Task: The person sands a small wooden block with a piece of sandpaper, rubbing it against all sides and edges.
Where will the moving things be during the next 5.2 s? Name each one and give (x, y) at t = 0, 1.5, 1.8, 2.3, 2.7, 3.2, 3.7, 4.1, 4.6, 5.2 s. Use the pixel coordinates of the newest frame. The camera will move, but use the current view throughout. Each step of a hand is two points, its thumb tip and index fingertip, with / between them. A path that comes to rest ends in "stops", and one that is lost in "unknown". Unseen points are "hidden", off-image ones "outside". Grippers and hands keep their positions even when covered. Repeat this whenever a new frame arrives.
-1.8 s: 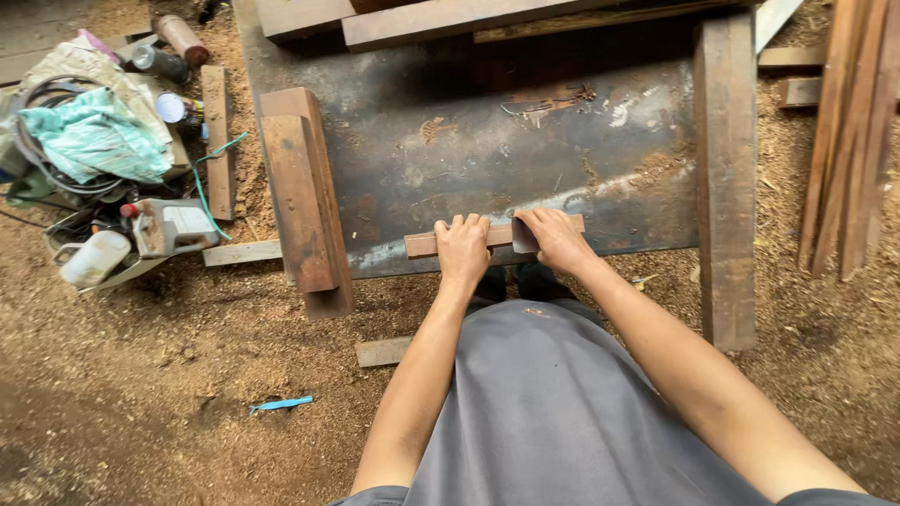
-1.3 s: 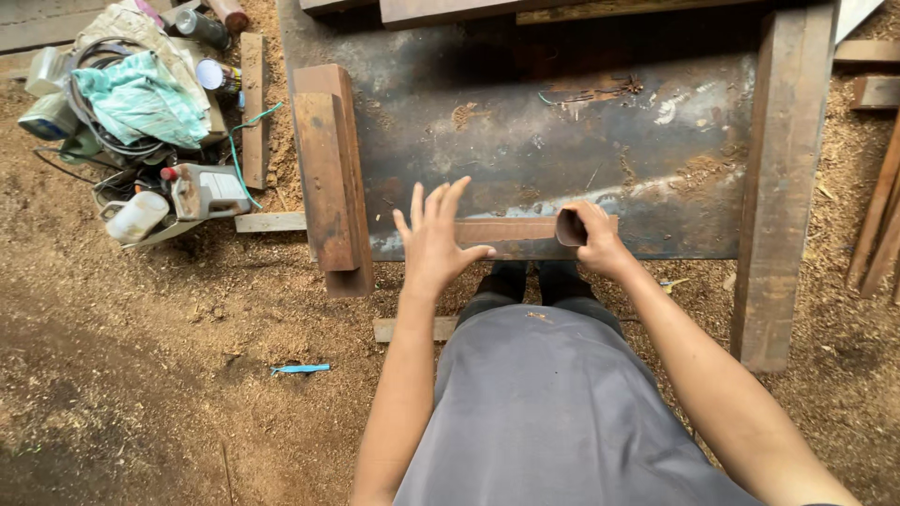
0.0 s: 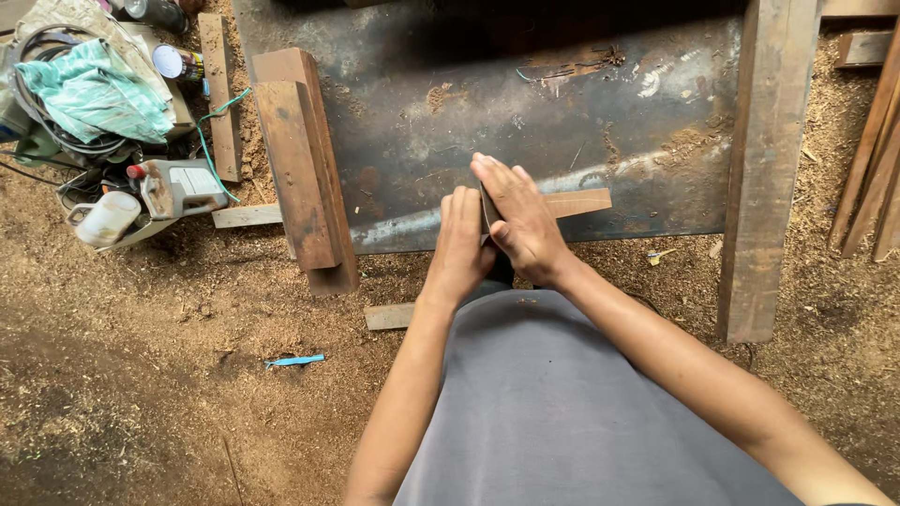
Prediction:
small rectangular wooden block: (534, 209) (539, 216) (540, 216) (538, 220) (540, 224) (533, 226) (531, 231) (530, 233) (533, 234) (523, 240)
dark folded piece of sandpaper: (489, 208) (514, 196) (507, 196) (504, 232) (511, 243) (538, 227) (547, 228) (542, 232) (535, 237) (555, 231)
left hand: (494, 232)/(489, 200) (509, 244)/(493, 214) (507, 247)/(487, 218) (500, 252)/(489, 212) (508, 257)/(493, 206) (512, 255)/(504, 215) (511, 257)/(505, 216) (516, 256)/(510, 220) (497, 255)/(499, 225) (489, 266)/(488, 235)
right hand: (498, 231)/(483, 168) (520, 192)/(512, 158) (513, 195)/(504, 160) (490, 278)/(485, 188) (498, 289)/(486, 201) (519, 268)/(504, 189) (533, 262)/(520, 193) (527, 266)/(517, 190) (528, 265)/(514, 210) (542, 253)/(524, 201)

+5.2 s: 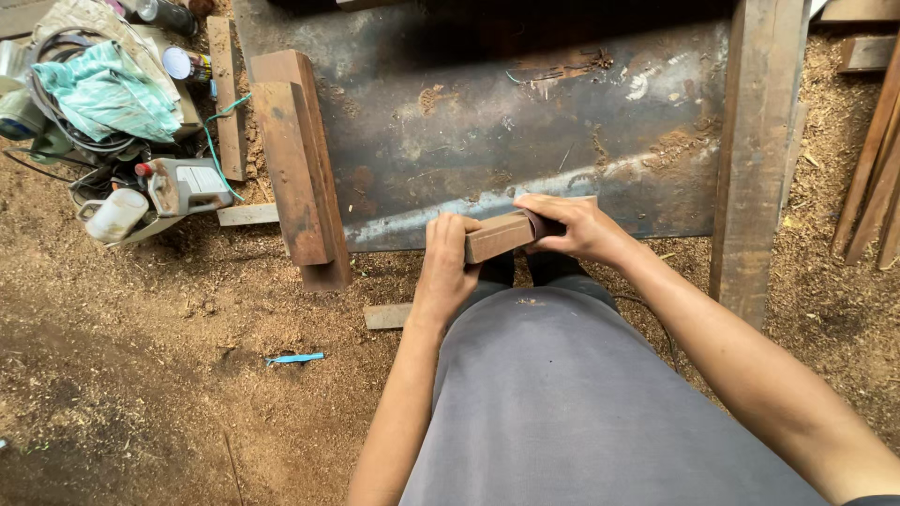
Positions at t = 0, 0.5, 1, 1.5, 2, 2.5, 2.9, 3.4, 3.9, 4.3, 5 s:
dark folded piece of sandpaper: (543, 225) (552, 226) (580, 210) (572, 215) (570, 215) (574, 211) (563, 217) (536, 223) (532, 224) (497, 235) (485, 240)
right hand: (530, 248)/(512, 195) (544, 244)/(523, 201) (576, 227)/(554, 187) (559, 243)/(543, 190) (574, 235)/(547, 190) (586, 232)/(563, 188) (561, 235)/(548, 189) (532, 247)/(520, 201) (528, 247)/(510, 199) (502, 260)/(479, 206) (496, 261)/(470, 209)

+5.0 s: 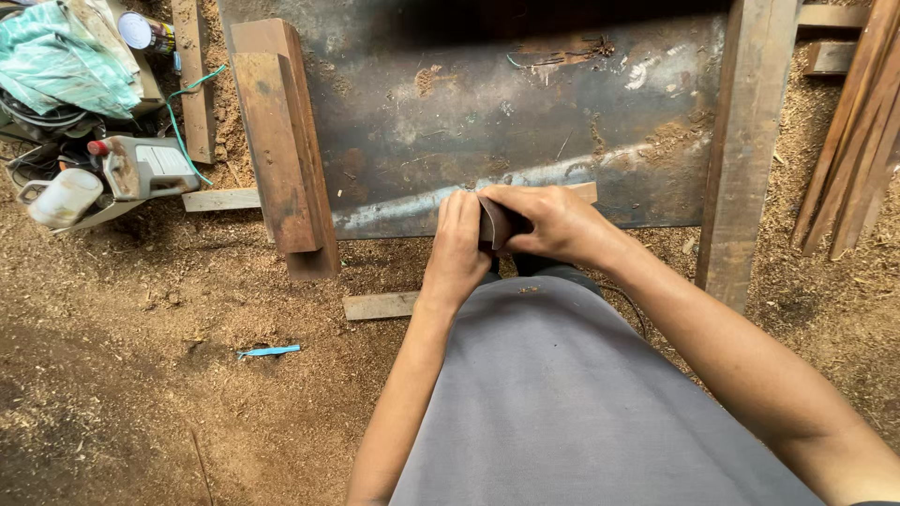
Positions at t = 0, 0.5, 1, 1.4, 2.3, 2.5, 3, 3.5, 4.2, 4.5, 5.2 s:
small rectangular wooden block: (515, 214) (512, 217) (520, 218) (532, 211) (546, 213) (549, 210) (543, 209) (530, 220) (519, 229) (513, 223) (507, 208)
dark folded piece of sandpaper: (501, 224) (532, 211) (560, 207) (577, 198) (583, 204) (587, 200) (588, 197) (576, 205) (534, 225) (517, 230) (539, 186)
left hand: (484, 240)/(483, 205) (484, 238)/(486, 206) (495, 240)/(490, 211) (500, 233)/(503, 203) (500, 236)/(513, 200) (505, 237)/(522, 199) (503, 238)/(514, 201) (503, 240)/(505, 209) (549, 238)/(533, 192) (545, 234)/(544, 193) (553, 227)/(542, 186)
right hand: (511, 245)/(487, 191) (531, 241)/(513, 183) (555, 226)/(538, 179) (564, 219)/(550, 174) (576, 223)/(554, 181) (577, 218)/(559, 178) (580, 212)/(560, 177) (568, 224)/(550, 184) (529, 272)/(532, 170) (519, 269)/(500, 197) (524, 221)/(528, 161)

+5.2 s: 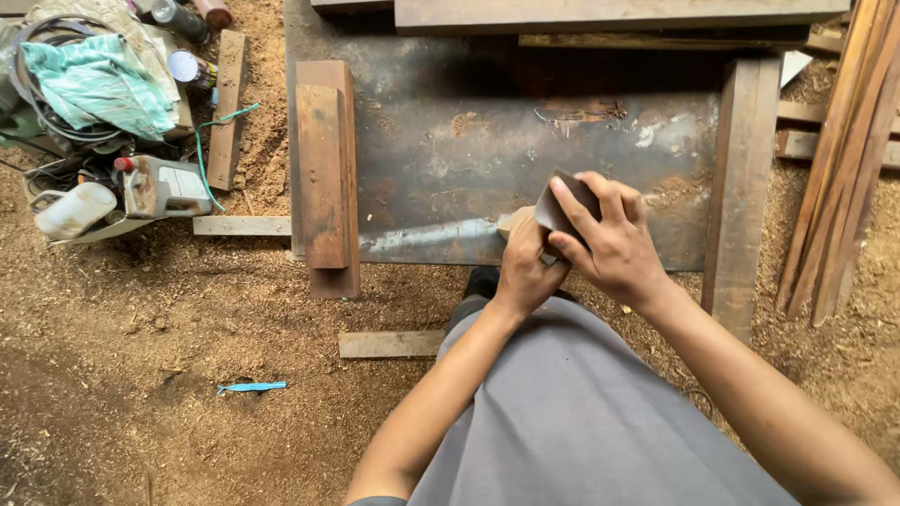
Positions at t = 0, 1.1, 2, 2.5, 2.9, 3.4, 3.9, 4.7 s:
dark folded piece of sandpaper: (565, 207) (546, 239) (541, 246) (538, 213) (538, 198) (526, 195) (521, 238) (526, 195)
left hand: (570, 247)/(564, 210) (568, 254)/(549, 203) (560, 256)/(543, 205) (556, 249)/(540, 202) (553, 256)/(543, 208) (557, 248)/(540, 211) (567, 274)/(558, 228) (563, 262)/(557, 223)
right hand: (550, 237)/(557, 185) (542, 265)/(533, 241) (539, 271)/(531, 256) (534, 233)/(532, 216) (528, 228)/(537, 227) (510, 248)/(528, 233) (511, 263)/(522, 265) (514, 242)/(533, 240)

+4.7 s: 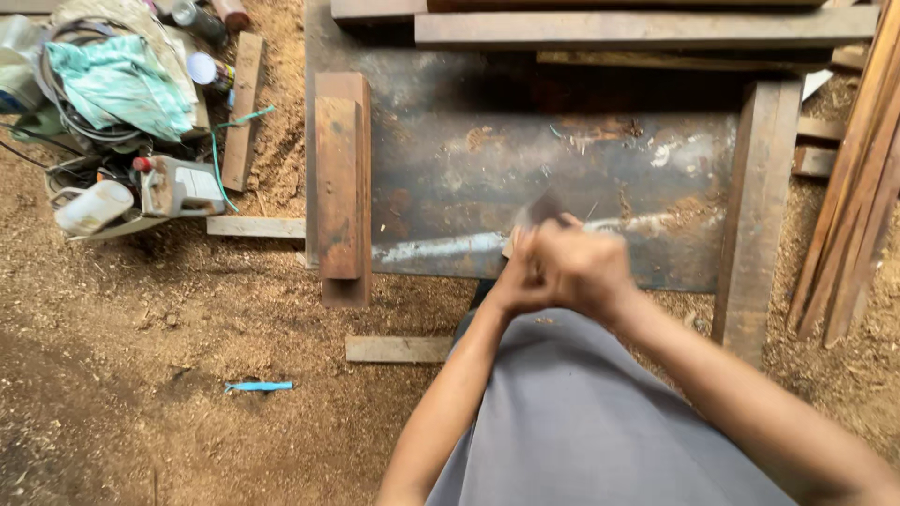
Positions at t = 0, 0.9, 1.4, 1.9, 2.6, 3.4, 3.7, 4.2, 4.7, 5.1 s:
dark folded piece of sandpaper: (541, 212) (554, 191) (540, 232) (538, 250) (568, 190) (531, 243) (576, 220) (578, 188) (586, 235) (584, 188)
left hand: (574, 278)/(570, 239) (569, 282)/(562, 226) (568, 275)/(564, 220) (568, 271)/(567, 219) (564, 282)/(560, 218) (571, 267)/(566, 210) (575, 259)/(556, 206) (576, 260)/(563, 209) (583, 263)/(565, 207) (562, 264)/(572, 192)
right hand: (527, 259)/(546, 258) (542, 214)/(558, 227) (544, 274)/(544, 269) (539, 272)/(541, 279) (561, 214)/(569, 225) (536, 274)/(530, 259) (573, 235)/(575, 198) (579, 203)/(575, 194) (585, 247)/(580, 221) (588, 220)/(568, 190)

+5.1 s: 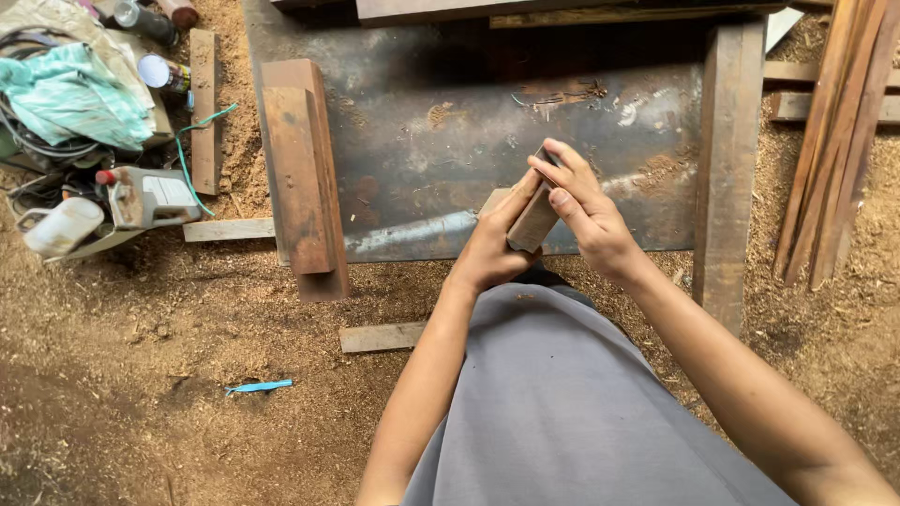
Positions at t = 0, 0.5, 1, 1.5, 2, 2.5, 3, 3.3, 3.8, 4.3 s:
dark folded piece of sandpaper: (550, 164) (555, 168) (527, 198) (547, 161) (545, 184) (539, 219) (546, 178) (552, 175) (534, 193) (570, 184)
left hand: (539, 244)/(540, 168) (532, 242)/(545, 175) (562, 229)/(554, 179) (564, 245)/(556, 186) (572, 233)/(547, 177) (563, 229)/(544, 170) (552, 244)/(545, 185) (569, 244)/(541, 186) (545, 241)/(534, 176) (558, 259)/(538, 177)
right hand: (557, 197)/(534, 168) (559, 195)/(545, 172) (550, 222)/(532, 203) (564, 191)/(550, 170) (555, 207)/(544, 189) (544, 253)/(530, 231) (551, 211)/(538, 192) (553, 202)/(540, 186) (531, 228)/(520, 202) (573, 207)/(561, 185)

